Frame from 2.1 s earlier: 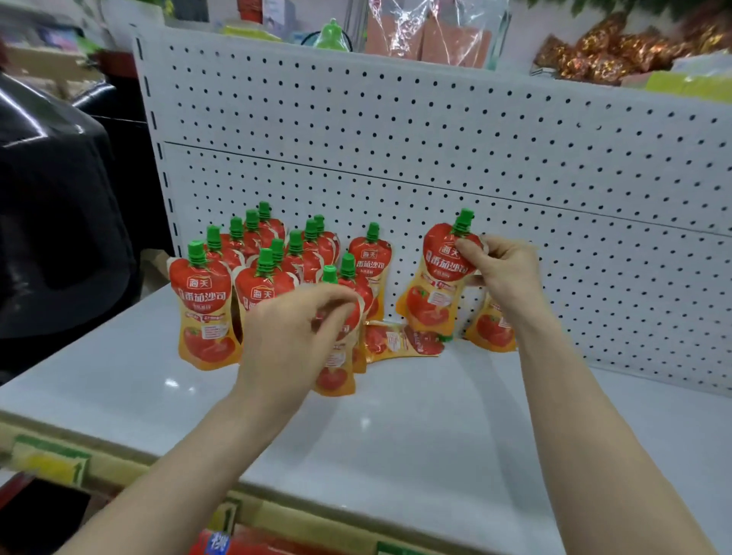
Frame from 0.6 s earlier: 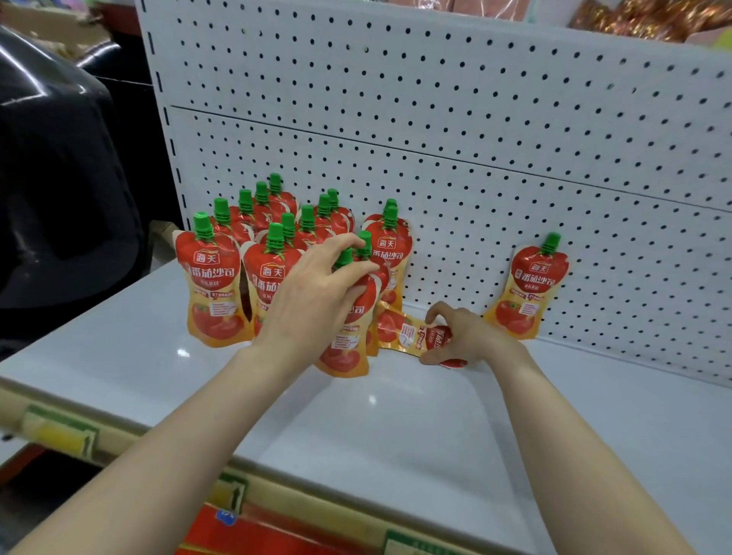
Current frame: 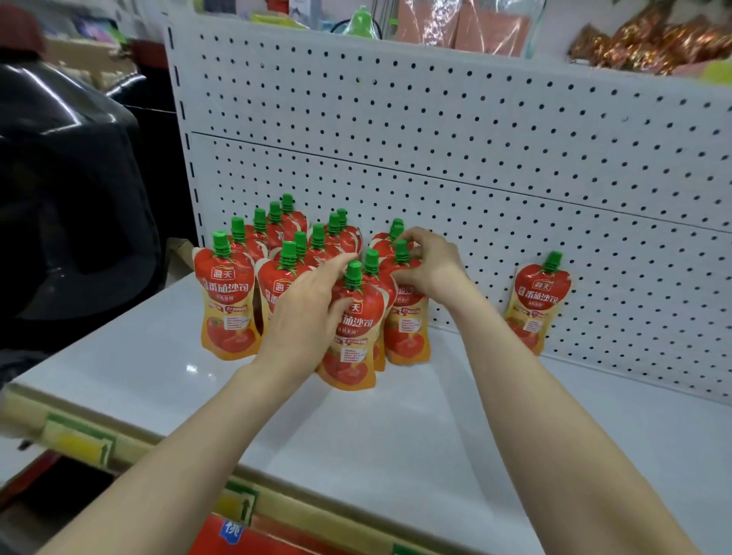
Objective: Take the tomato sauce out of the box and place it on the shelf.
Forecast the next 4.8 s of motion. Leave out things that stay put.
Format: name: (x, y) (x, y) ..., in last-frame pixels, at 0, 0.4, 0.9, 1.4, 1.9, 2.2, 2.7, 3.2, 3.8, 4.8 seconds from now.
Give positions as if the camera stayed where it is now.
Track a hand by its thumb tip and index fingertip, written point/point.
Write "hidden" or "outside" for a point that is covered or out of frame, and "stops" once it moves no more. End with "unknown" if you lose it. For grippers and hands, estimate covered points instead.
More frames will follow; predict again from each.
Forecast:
red tomato sauce pouch with green cap: (406, 309) (401, 297) (394, 294) (396, 290) (418, 286) (462, 305) (456, 312) (448, 286) (434, 287) (397, 290)
left hand: (350, 296)/(350, 246) (349, 294)/(351, 246) (352, 305)/(343, 251) (348, 310)/(341, 257) (337, 304)/(332, 258) (429, 379)/(431, 317) (415, 354)/(430, 321) (420, 350)/(411, 293) (357, 293)/(364, 240) (341, 302)/(345, 248)
right hand: (387, 276)/(394, 246) (399, 315)/(401, 301) (381, 317)/(383, 304) (387, 316)/(391, 286) (430, 254)/(433, 275) (491, 268)/(493, 279) (482, 275)/(475, 285) (481, 242)/(473, 257) (450, 251)/(448, 278) (410, 281)/(415, 267)

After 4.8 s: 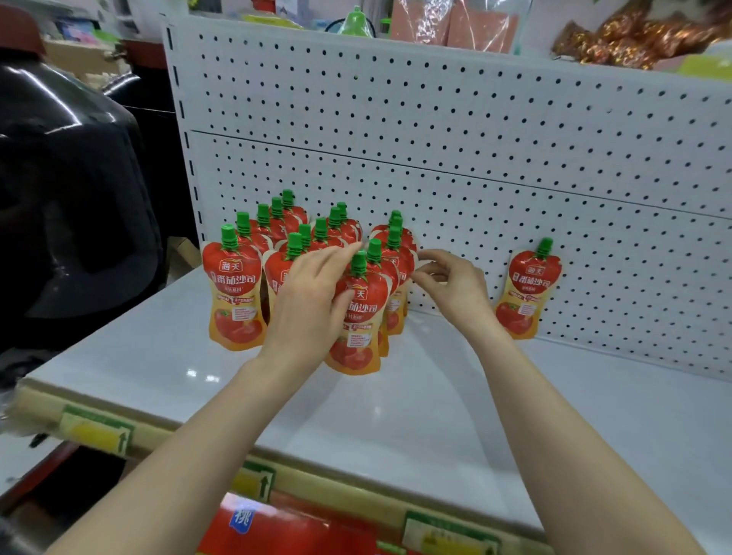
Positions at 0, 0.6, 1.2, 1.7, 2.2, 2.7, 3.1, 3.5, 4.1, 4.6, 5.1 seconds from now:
red tomato sauce pouch with green cap: hidden hidden outside outside outside outside outside outside (536, 482) (468, 300) (444, 277)
red tomato sauce pouch with green cap: hidden hidden outside outside outside outside outside outside (349, 441) (396, 363) (407, 353)
left hand: (349, 291)/(351, 239) outside outside outside outside outside outside outside (354, 434)/(357, 411) (402, 352)/(400, 334) (413, 343)/(407, 326)
right hand: (412, 271)/(416, 257) outside outside outside outside outside outside outside (560, 423)/(561, 429) (471, 274)/(475, 282) (451, 261)/(468, 252)

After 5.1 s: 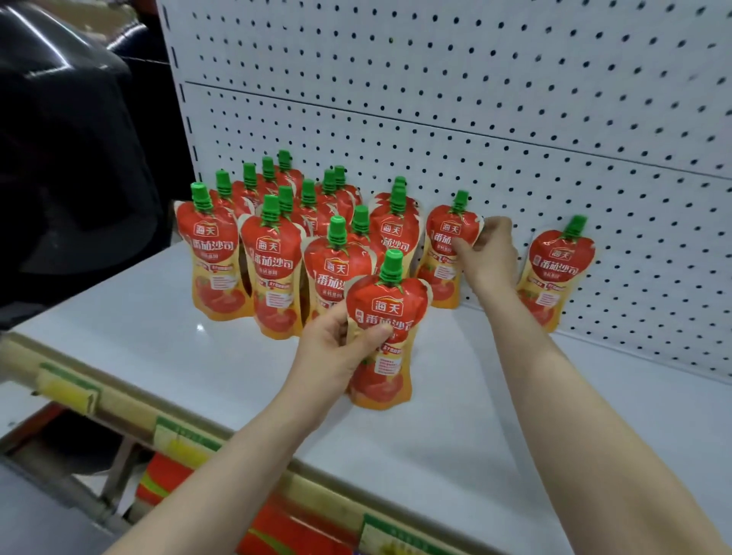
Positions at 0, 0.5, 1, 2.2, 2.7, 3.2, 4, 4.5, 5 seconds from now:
red tomato sauce pouch with green cap: (447, 254) (455, 229) (455, 229) (455, 229) (455, 229) (455, 229) hidden hidden hidden
red tomato sauce pouch with green cap: (384, 338) (375, 340) (373, 342) (444, 280) (438, 268) (437, 266) hidden hidden hidden
left hand: (389, 328)/(388, 306) (381, 332)/(381, 310) (380, 332)/(379, 307) (435, 347)/(419, 306) (435, 337)/(420, 293) (433, 334)/(426, 296) outside outside outside
right hand: (460, 236)/(481, 227) (391, 260)/(389, 261) (394, 257)/(392, 255) (465, 252)/(460, 248) (455, 240)/(450, 238) (466, 249)/(472, 229) outside outside outside

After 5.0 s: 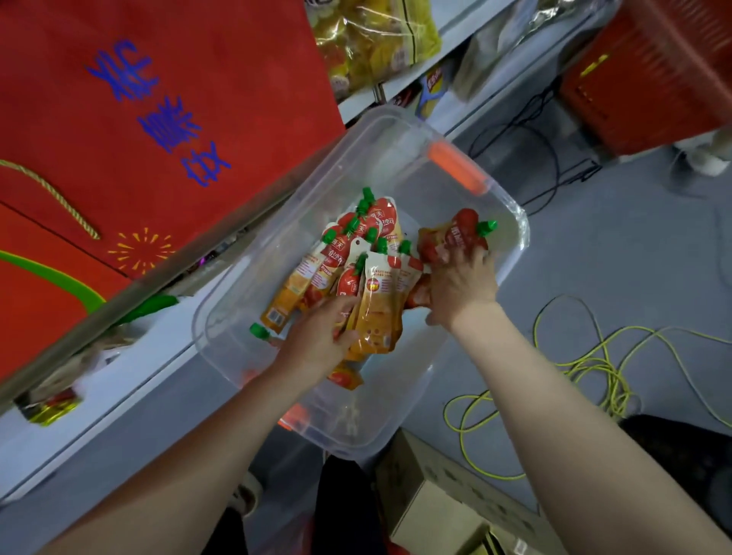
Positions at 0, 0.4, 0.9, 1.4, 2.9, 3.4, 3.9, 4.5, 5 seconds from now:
red tomato sauce pouch with green cap: (451, 239) (440, 242) (443, 244) (367, 258) (239, 296) (227, 311) (112, 370) hidden hidden
red tomato sauce pouch with green cap: (421, 292) (421, 292) (421, 292) (421, 292) (338, 299) (337, 301) (300, 306) hidden hidden
left hand: (358, 331)/(359, 297) (370, 328)/(370, 285) (356, 320)/(352, 283) (374, 295)/(339, 225) (242, 292)/(237, 277) (228, 310)/(230, 283) (99, 357)/(108, 333) unknown
right hand: (431, 291)/(439, 255) (445, 274)/(427, 260) (483, 226)/(475, 215) (403, 238)/(406, 208) (350, 269)/(414, 285) (339, 302)/(385, 292) (307, 295)/(325, 284) unknown

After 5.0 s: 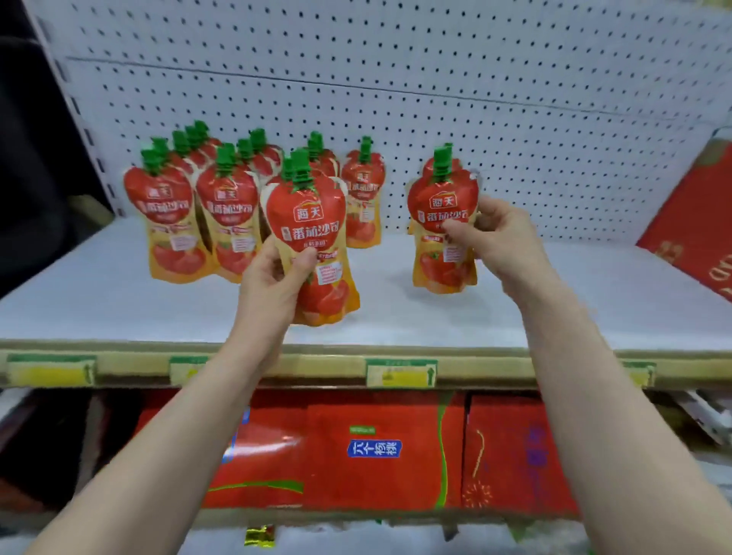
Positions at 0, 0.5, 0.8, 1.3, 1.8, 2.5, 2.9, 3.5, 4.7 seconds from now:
red tomato sauce pouch with green cap: (313, 246) (279, 237) (293, 239) (324, 249) (379, 236) (358, 217) stops
red tomato sauce pouch with green cap: (443, 229) (361, 206) (359, 207) (362, 206) (360, 176) stops
left hand: (313, 249)/(315, 238) (279, 240)/(279, 229) (291, 240)/(288, 232) (322, 250)/(323, 245) (340, 240)/(318, 207) (296, 209)/(273, 157) (277, 201)/(274, 162) (285, 209)/(274, 162) (299, 254)/(271, 215)
right hand: (447, 226)/(446, 211) (361, 202)/(365, 195) (358, 201)/(363, 194) (364, 203)/(378, 191) (382, 222)/(381, 215) (356, 203)/(363, 193) (307, 159)/(301, 140) (302, 161)/(292, 140) (364, 203)/(363, 181)

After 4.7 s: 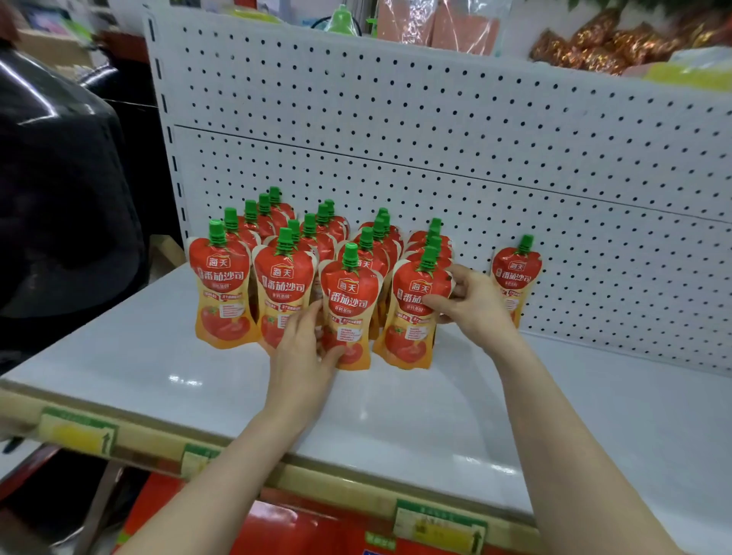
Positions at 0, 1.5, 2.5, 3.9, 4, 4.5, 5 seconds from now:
red tomato sauce pouch with green cap: (414, 311) hidden hidden (425, 276) stops
red tomato sauce pouch with green cap: hidden outside outside (509, 544) (482, 449) (422, 340) (416, 317)
red tomato sauce pouch with green cap: hidden outside outside (338, 551) (306, 482) (296, 367) (291, 357)
left hand: (344, 344)/(322, 298) outside outside (350, 517)/(355, 498) (318, 447)/(323, 431) (302, 342)/(302, 329) (297, 334)/(298, 316)
right hand: (424, 299)/(428, 274) outside outside (496, 545)/(505, 534) (474, 449)/(484, 427) (404, 364)/(420, 334) (400, 339)/(419, 315)

